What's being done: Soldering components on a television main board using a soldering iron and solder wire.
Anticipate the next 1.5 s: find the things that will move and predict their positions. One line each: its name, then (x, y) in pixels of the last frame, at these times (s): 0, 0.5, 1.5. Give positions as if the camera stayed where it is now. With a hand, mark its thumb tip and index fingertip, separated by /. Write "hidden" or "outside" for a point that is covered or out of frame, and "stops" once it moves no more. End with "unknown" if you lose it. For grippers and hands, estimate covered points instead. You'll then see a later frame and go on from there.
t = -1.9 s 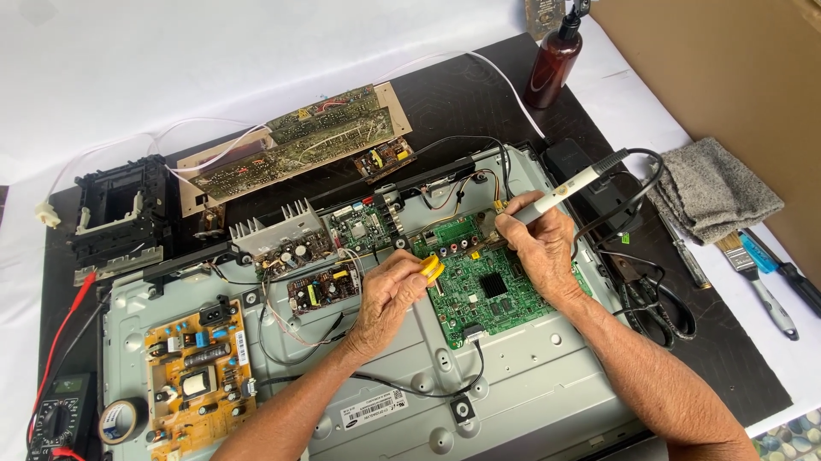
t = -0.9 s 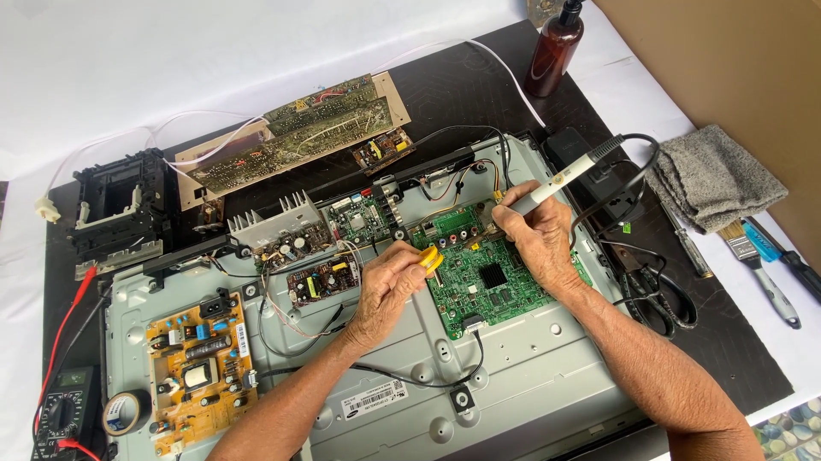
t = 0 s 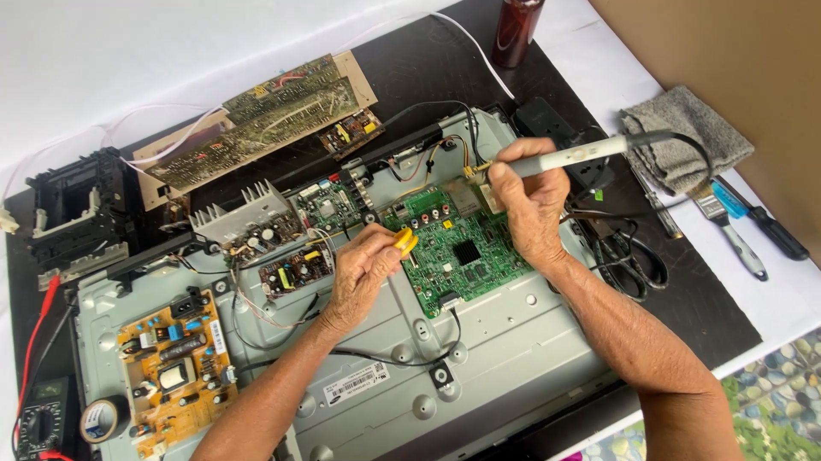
white and grey soldering iron: (558, 159) (615, 185) (596, 215)
yellow solder wire spool: (405, 242) (401, 248) (368, 347)
left hand: (398, 246)/(409, 256) (389, 255)/(404, 268) (370, 366)/(370, 347)
right hand: (496, 162)/(501, 158) (549, 180)/(560, 163) (537, 199)/(596, 220)

